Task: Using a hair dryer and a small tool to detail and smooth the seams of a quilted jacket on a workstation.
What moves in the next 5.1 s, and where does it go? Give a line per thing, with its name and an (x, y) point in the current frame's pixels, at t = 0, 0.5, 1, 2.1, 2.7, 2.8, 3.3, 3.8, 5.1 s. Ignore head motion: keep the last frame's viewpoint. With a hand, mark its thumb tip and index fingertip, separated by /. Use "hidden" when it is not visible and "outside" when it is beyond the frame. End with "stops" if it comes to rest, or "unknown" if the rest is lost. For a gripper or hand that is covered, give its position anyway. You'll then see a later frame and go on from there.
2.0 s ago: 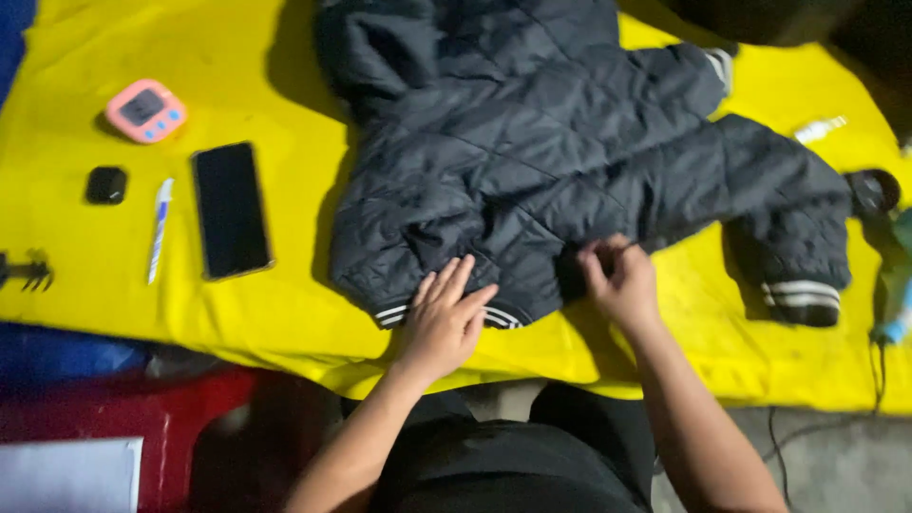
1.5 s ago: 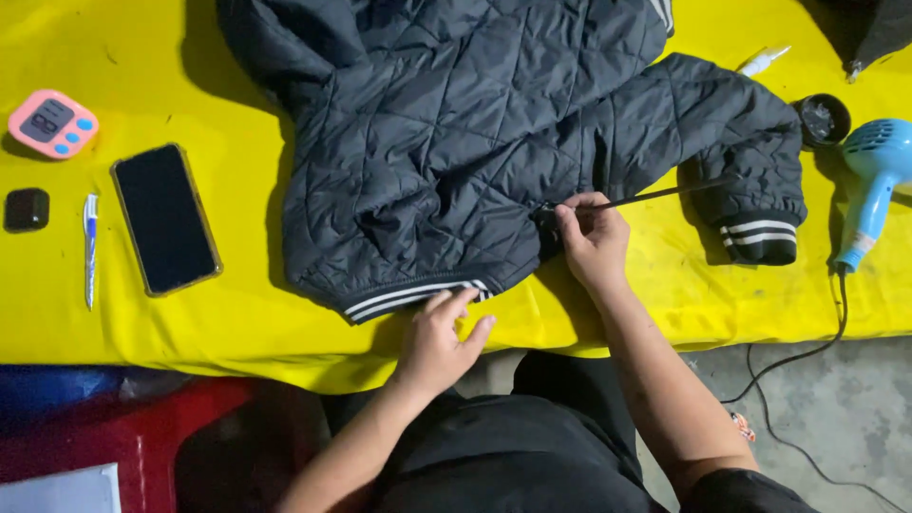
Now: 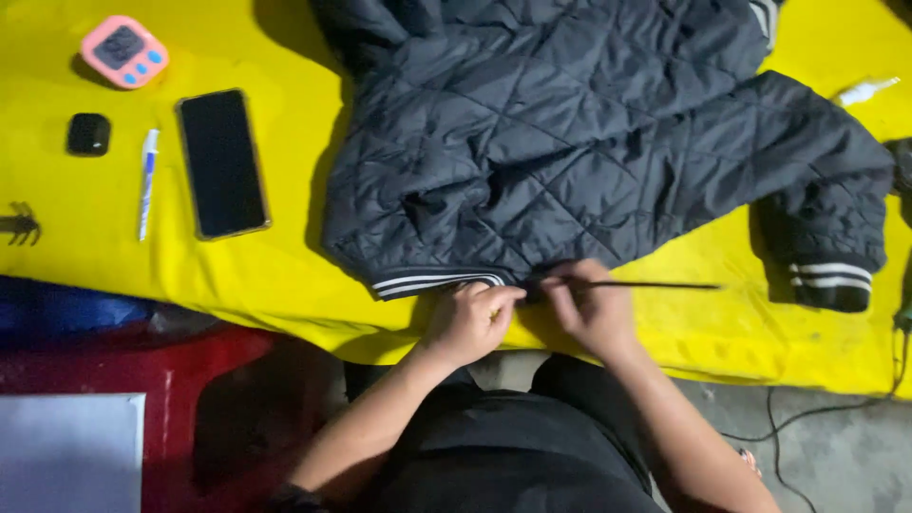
black quilted jacket: (539, 125) (538, 120) (541, 114) (531, 109) (518, 109) (518, 109) (524, 114) (536, 104) (531, 107)
thin long-handled brush tool: (624, 285) (632, 300) (632, 302) (630, 302) (606, 321) (643, 296) (612, 295) (643, 277) (582, 231)
left hand: (509, 301)/(523, 294) (514, 303)/(528, 296) (516, 302)/(528, 297) (508, 302)/(526, 295) (506, 302)/(523, 295) (504, 300)/(524, 295) (504, 306)/(518, 303) (517, 303)/(528, 290) (511, 265)/(518, 233)
right hand: (553, 279)/(553, 274) (554, 290)/(558, 287) (557, 289)/(562, 287) (564, 281)/(565, 281) (540, 290)/(544, 289) (568, 274)/(572, 273) (536, 276)/(537, 274) (547, 269)/(551, 264) (527, 249)/(528, 237)

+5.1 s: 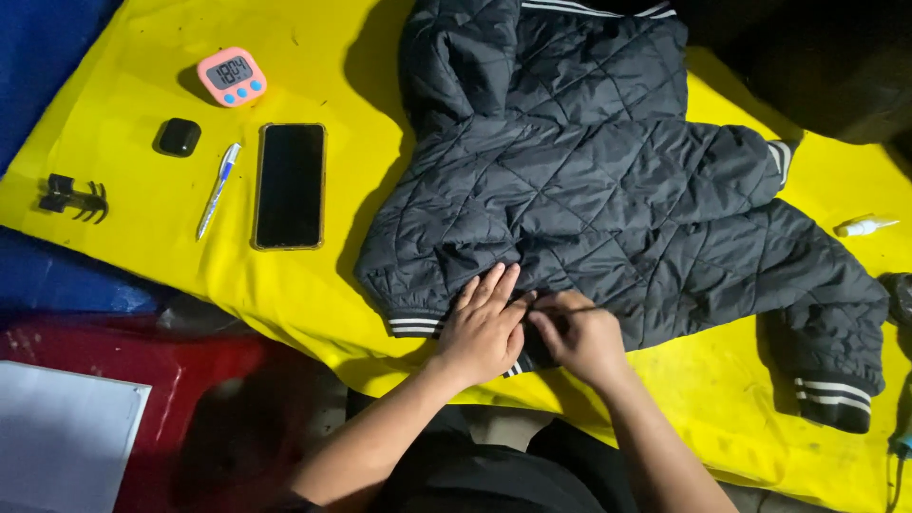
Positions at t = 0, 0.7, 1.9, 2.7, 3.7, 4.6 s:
black quilted jacket: (570, 192) (570, 192) (533, 213) (517, 218) (512, 214) (512, 212)
thin long-handled brush tool: (591, 308) (662, 320) (818, 337) outside hidden outside
left hand: (519, 326)/(531, 297) (510, 331)/(525, 300) (514, 316)/(522, 278) (525, 318)/(528, 248) (542, 309)/(538, 253) (550, 301)/(543, 256)
right hand: (537, 314)/(539, 303) (588, 303)/(601, 305) (757, 345)/(785, 329) (822, 366)/(887, 366) outside outside

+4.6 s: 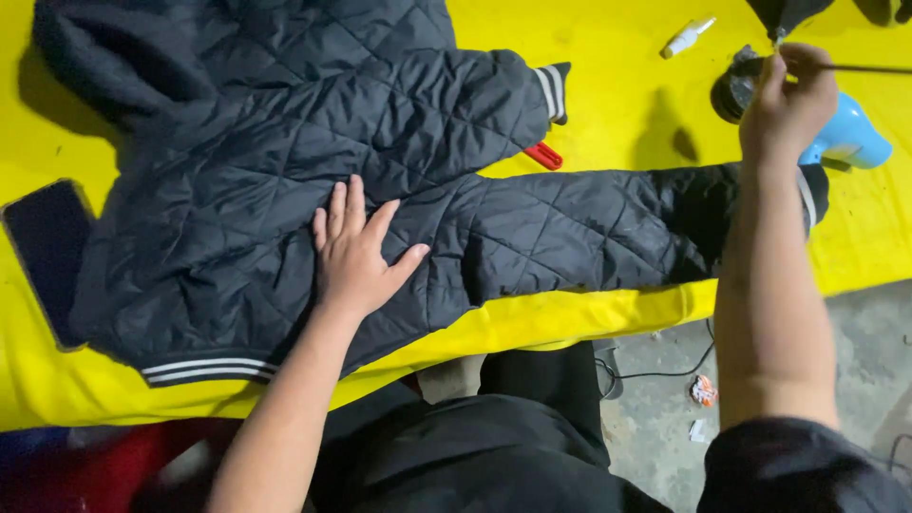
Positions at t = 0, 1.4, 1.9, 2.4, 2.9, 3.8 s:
thin long-handled brush tool: (841, 67) (639, 178) (591, 230) (487, 263) (502, 256) (555, 178)
left hand: (421, 247)/(396, 204) (448, 254)/(449, 202) (444, 255)/(449, 205) (439, 241)/(449, 205) stops
right hand: (767, 63)/(767, 59) (556, 205)/(561, 204) (511, 245)/(519, 243) (447, 308)/(452, 296) (447, 293)/(451, 282) (471, 224)/(479, 217)

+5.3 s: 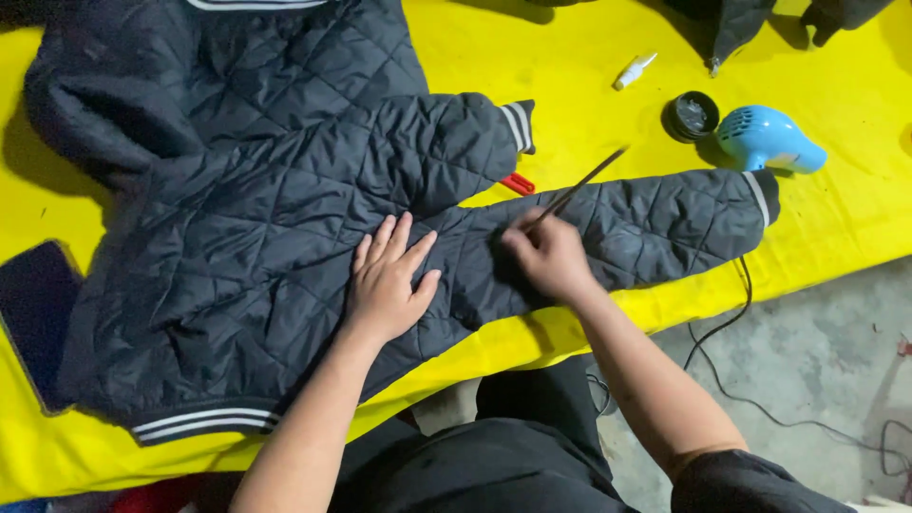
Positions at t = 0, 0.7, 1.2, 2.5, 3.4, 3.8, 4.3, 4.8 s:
thin long-handled brush tool: (570, 192) (719, 77) (680, 67) (541, 89) stops
small clear spray bottle: (634, 70) (634, 70) (634, 70) (466, 268) (566, 272) (585, 257) (555, 281) (538, 289)
left hand: (435, 275)/(434, 234) (436, 274)/(433, 236) (438, 274)/(434, 236) (436, 273)/(435, 233) (452, 293)/(444, 246) (453, 294)/(443, 246) (454, 288)/(444, 243) (489, 309)/(481, 260)
right hand: (502, 238)/(508, 233) (652, 95)/(646, 91) (656, 75)/(658, 84) (494, 252)/(438, 209) (547, 282)/(544, 241) (568, 257)/(563, 227) (534, 284)/(529, 253) (522, 301)/(514, 267)

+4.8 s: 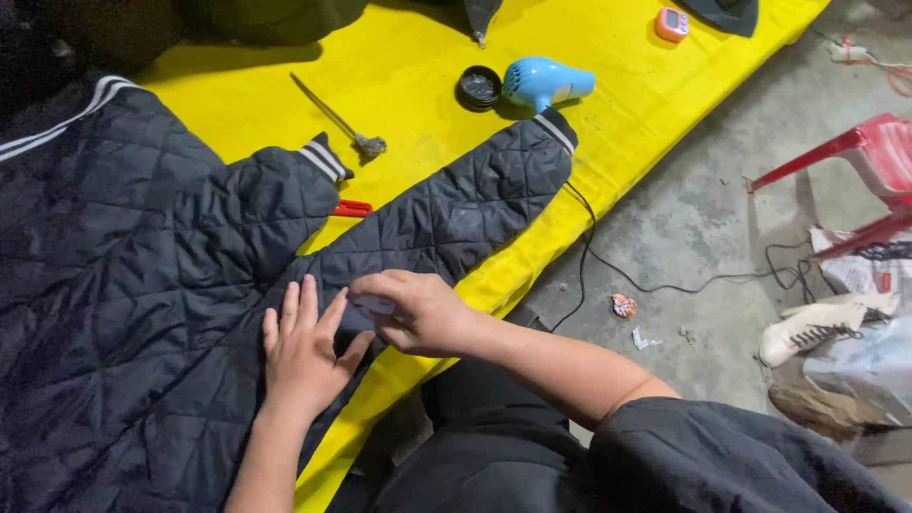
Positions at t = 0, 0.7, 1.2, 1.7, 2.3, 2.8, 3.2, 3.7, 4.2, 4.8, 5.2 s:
thin long-handled brush tool: (333, 115) (333, 115) (333, 115) (333, 115) (333, 115) (333, 115) (333, 115) (333, 115) (331, 126) (311, 247) (328, 268)
small clear spray bottle: (373, 305) (443, 233) (491, 192) (492, 190) (434, 235) (399, 255) (386, 277) (379, 139) (354, 84) stops
left hand: (369, 337)/(344, 296) (297, 326)/(276, 297) (267, 323)/(258, 305) (288, 326)/(275, 307) (293, 328)/(280, 309) (294, 328)/(282, 311) (293, 328)/(281, 310) (288, 330)/(279, 313) (293, 329)/(286, 313) (286, 331)/(292, 308) (288, 337)/(290, 311)
right hand: (374, 320)/(344, 296) (447, 246)/(427, 211) (494, 198)/(481, 165) (493, 193)/(482, 167) (432, 243)/(418, 216) (405, 261)/(386, 237) (399, 278)/(379, 259) (391, 148)/(391, 100) (367, 145)/(371, 133) (298, 313)/(306, 295) (296, 329)/(303, 313)

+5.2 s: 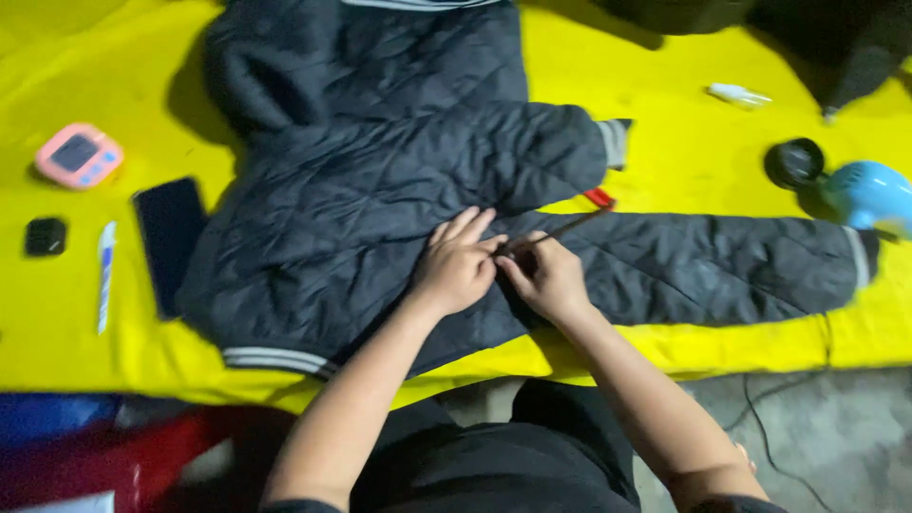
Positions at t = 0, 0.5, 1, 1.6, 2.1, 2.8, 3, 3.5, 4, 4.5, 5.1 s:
thin long-handled brush tool: (559, 231) (549, 248) (558, 283) (557, 267) (625, 215) (607, 226) (575, 232) (558, 261) (587, 261) (621, 272) (653, 270)
right hand: (500, 260)/(514, 252) (500, 276)/(510, 265) (503, 302)/(513, 299) (504, 307)/(506, 292) (545, 236)/(554, 231) (536, 234)/(546, 227) (527, 243)/(538, 236) (509, 265)/(517, 256) (520, 271)/(528, 265) (552, 277)/(560, 276) (572, 270)/(580, 270)

